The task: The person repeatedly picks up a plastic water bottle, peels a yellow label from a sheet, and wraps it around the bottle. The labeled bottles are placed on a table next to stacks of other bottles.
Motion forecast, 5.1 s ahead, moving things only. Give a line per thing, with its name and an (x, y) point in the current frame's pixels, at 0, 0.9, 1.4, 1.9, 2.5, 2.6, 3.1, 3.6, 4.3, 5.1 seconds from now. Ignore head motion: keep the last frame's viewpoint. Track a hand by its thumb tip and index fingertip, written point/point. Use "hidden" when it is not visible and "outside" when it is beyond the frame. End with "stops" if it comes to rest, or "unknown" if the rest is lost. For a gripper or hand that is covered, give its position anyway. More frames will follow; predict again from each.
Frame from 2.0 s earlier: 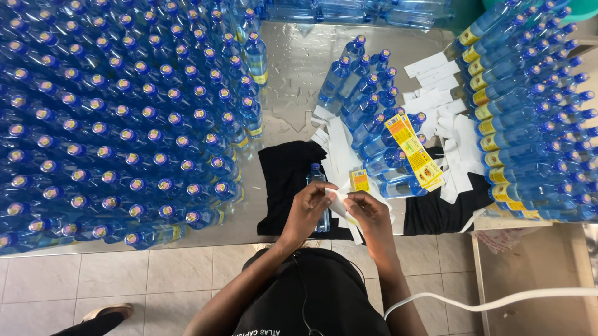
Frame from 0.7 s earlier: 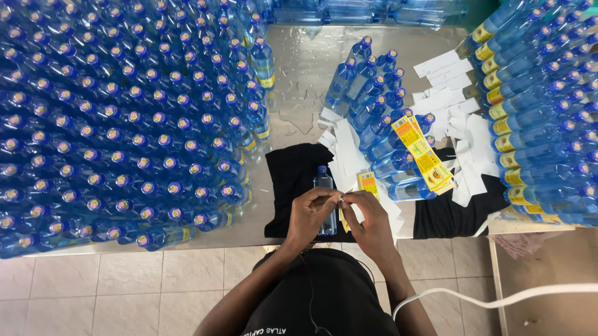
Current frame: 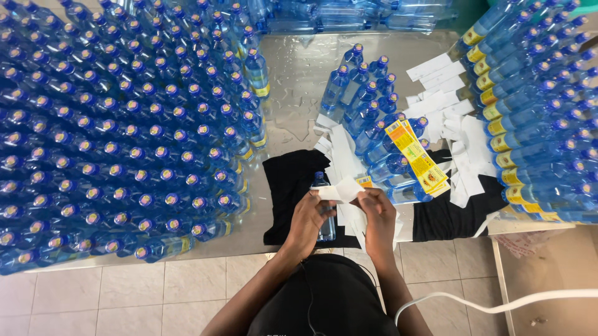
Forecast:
yellow bottle label: (336, 191) (336, 195) (331, 192) (322, 196) (290, 188) (303, 196) (353, 192) (330, 216) (327, 227) (326, 228)
left hand: (320, 197)/(329, 199) (327, 190)/(332, 188) (335, 191)/(340, 190) (307, 194)/(314, 192) (279, 187)/(285, 186) (295, 189)/(300, 187) (328, 215)/(334, 220) (317, 223)/(313, 222) (314, 233)/(310, 234) (313, 234)/(308, 233)
right hand: (361, 193)/(360, 195) (372, 188)/(367, 186) (339, 202)/(341, 188) (370, 186)/(365, 189) (349, 199)/(359, 191) (322, 210)/(335, 192) (357, 195)/(361, 191) (340, 208)/(340, 212) (338, 219)/(341, 223) (337, 222)/(340, 226)

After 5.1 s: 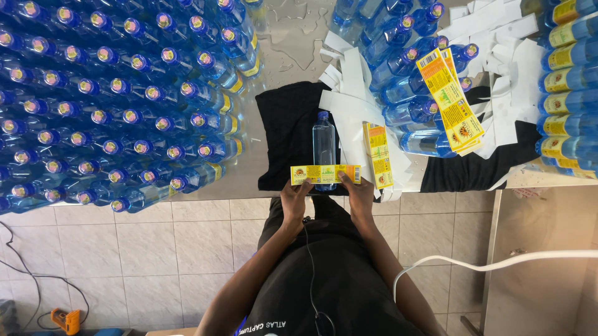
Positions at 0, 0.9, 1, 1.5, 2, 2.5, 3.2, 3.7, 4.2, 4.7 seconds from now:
blue plastic water bottle: (324, 151) (315, 149) (316, 146) (314, 143) (318, 155) (280, 152) (232, 94) stops
blue plastic water bottle: (347, 13) (347, 13) (347, 13) (347, 13) (347, 13) (347, 13) (347, 13) (347, 13) outside outside
yellow bottle label: (325, 175) (313, 166) (314, 164) (303, 160) (308, 174) hidden hidden hidden hidden hidden
left hand: (310, 180)/(305, 177) (304, 170)/(300, 174) (304, 169)/(300, 173) (288, 167)/(271, 156) (320, 181)/(299, 148) (297, 167)/(271, 137) (258, 134)/(278, 124) (360, 137)/(359, 116) (361, 4)/outside outside
right hand: (337, 170)/(341, 172) (321, 167)/(330, 160) (309, 166)/(325, 160) (298, 166)/(304, 155) (294, 182)/(303, 141) (283, 165)/(289, 138) (258, 122)/(266, 98) (328, 146)/(331, 120) (412, 89)/(427, 72) (429, 74)/(429, 67)

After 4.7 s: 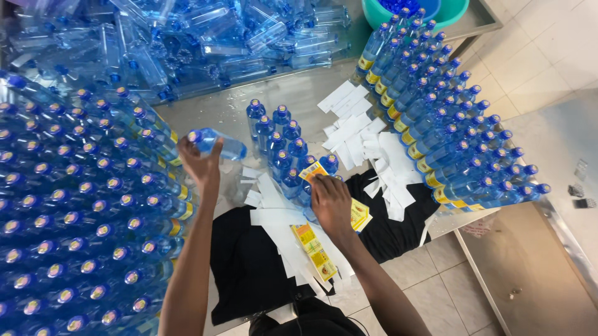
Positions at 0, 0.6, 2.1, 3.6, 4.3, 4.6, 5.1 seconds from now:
blue plastic water bottle: (219, 145) (257, 269) stops
yellow bottle label: (334, 194) (281, 224) (270, 266) (268, 261) (259, 248) stops
left hand: (222, 141)/(190, 135) (261, 239)/(250, 241) (258, 253)/(262, 243) (257, 263)/(261, 254) (231, 245)/(236, 240) (248, 248)/(251, 238) (252, 267)/(255, 252)
right hand: (312, 184)/(310, 179) (306, 227)/(304, 222) (264, 256)/(266, 246) (267, 255)/(262, 250) (291, 248)/(287, 253) (275, 245)/(271, 239) (278, 241)/(272, 244)

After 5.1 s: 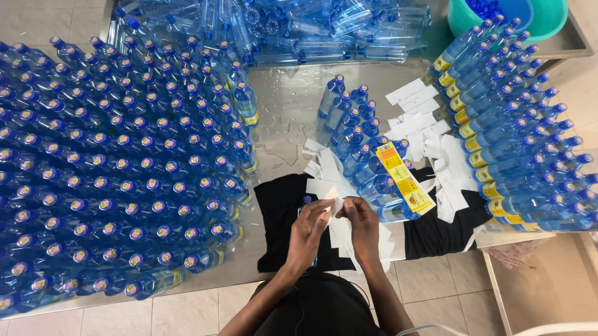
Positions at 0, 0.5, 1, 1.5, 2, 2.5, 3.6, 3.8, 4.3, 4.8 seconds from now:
yellow bottle label: (332, 203) (334, 222) (365, 214) (373, 224) (293, 224) (310, 242) (307, 252) (308, 252) (307, 247) (302, 245)
white label backing strip: hidden hidden (315, 195) (326, 165) hidden hidden hidden hidden hidden hidden
left hand: (328, 214)/(330, 204) (324, 209)/(330, 207) (297, 183)/(302, 179) (316, 158)/(302, 157) (290, 223)/(291, 224) (298, 241)/(298, 239) (299, 250)/(295, 255) (301, 248)/(296, 254) (301, 246)/(296, 251) (303, 241)/(298, 247)
right hand: (348, 201)/(341, 203) (336, 213)/(328, 216) (394, 229)/(393, 226) (387, 228)/(381, 225) (327, 242)/(324, 239) (327, 251)/(324, 247) (319, 247)/(322, 251) (318, 247)/(322, 250) (320, 247)/(330, 233) (303, 243)/(318, 235)

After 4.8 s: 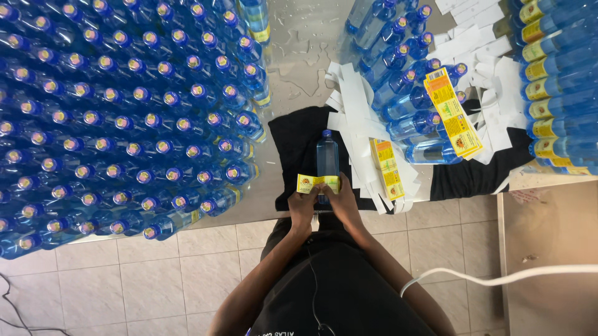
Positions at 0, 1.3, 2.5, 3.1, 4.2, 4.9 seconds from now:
blue plastic water bottle: (327, 167) (312, 136) (264, 42) stops
blue plastic water bottle: (361, 12) (361, 12) (361, 12) outside (325, 179) (331, 185)
yellow bottle label: (320, 184) hidden (269, 59) stops
yellow bottle label: hidden (451, 115) (463, 110) (467, 103) (376, 152) (353, 161)
left hand: (321, 182)/(316, 187) (324, 156)/(296, 127) (328, 64)/(323, 43) (358, 9)/outside (338, 156)/(322, 150) (326, 142)/(328, 137)
right hand: (322, 183)/(337, 174) (309, 150)/(317, 124) (430, 139)/(437, 129) (443, 128)/(447, 123) (383, 159)/(383, 148) (365, 165)/(370, 155)

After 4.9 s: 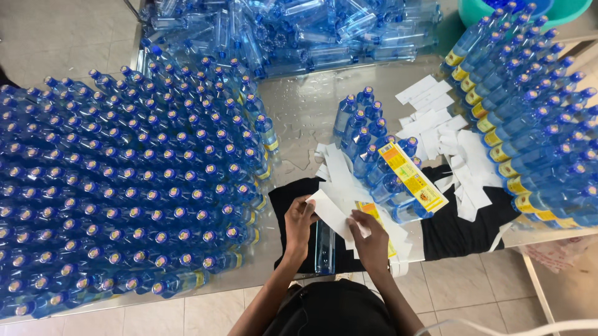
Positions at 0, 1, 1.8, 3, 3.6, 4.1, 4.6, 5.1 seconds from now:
yellow bottle label: (333, 215) (327, 225) (330, 226) (333, 220) (324, 214) (413, 221) (355, 219) (300, 234)
white label backing strip: hidden hidden hidden hidden (310, 210) (317, 182) hidden hidden
left hand: (313, 202)/(315, 199) (321, 219)/(325, 212) (319, 211)/(323, 207) (334, 214)/(335, 204) (294, 205)/(303, 205) (299, 173)/(297, 175) (316, 189)/(327, 202) (302, 235)/(282, 225)
right hand: (349, 221)/(353, 212) (326, 225)/(332, 214) (347, 210)/(343, 209) (341, 208)/(337, 207) (345, 211)/(340, 209) (440, 229)/(439, 224) (364, 230)/(355, 225) (336, 248)/(328, 246)

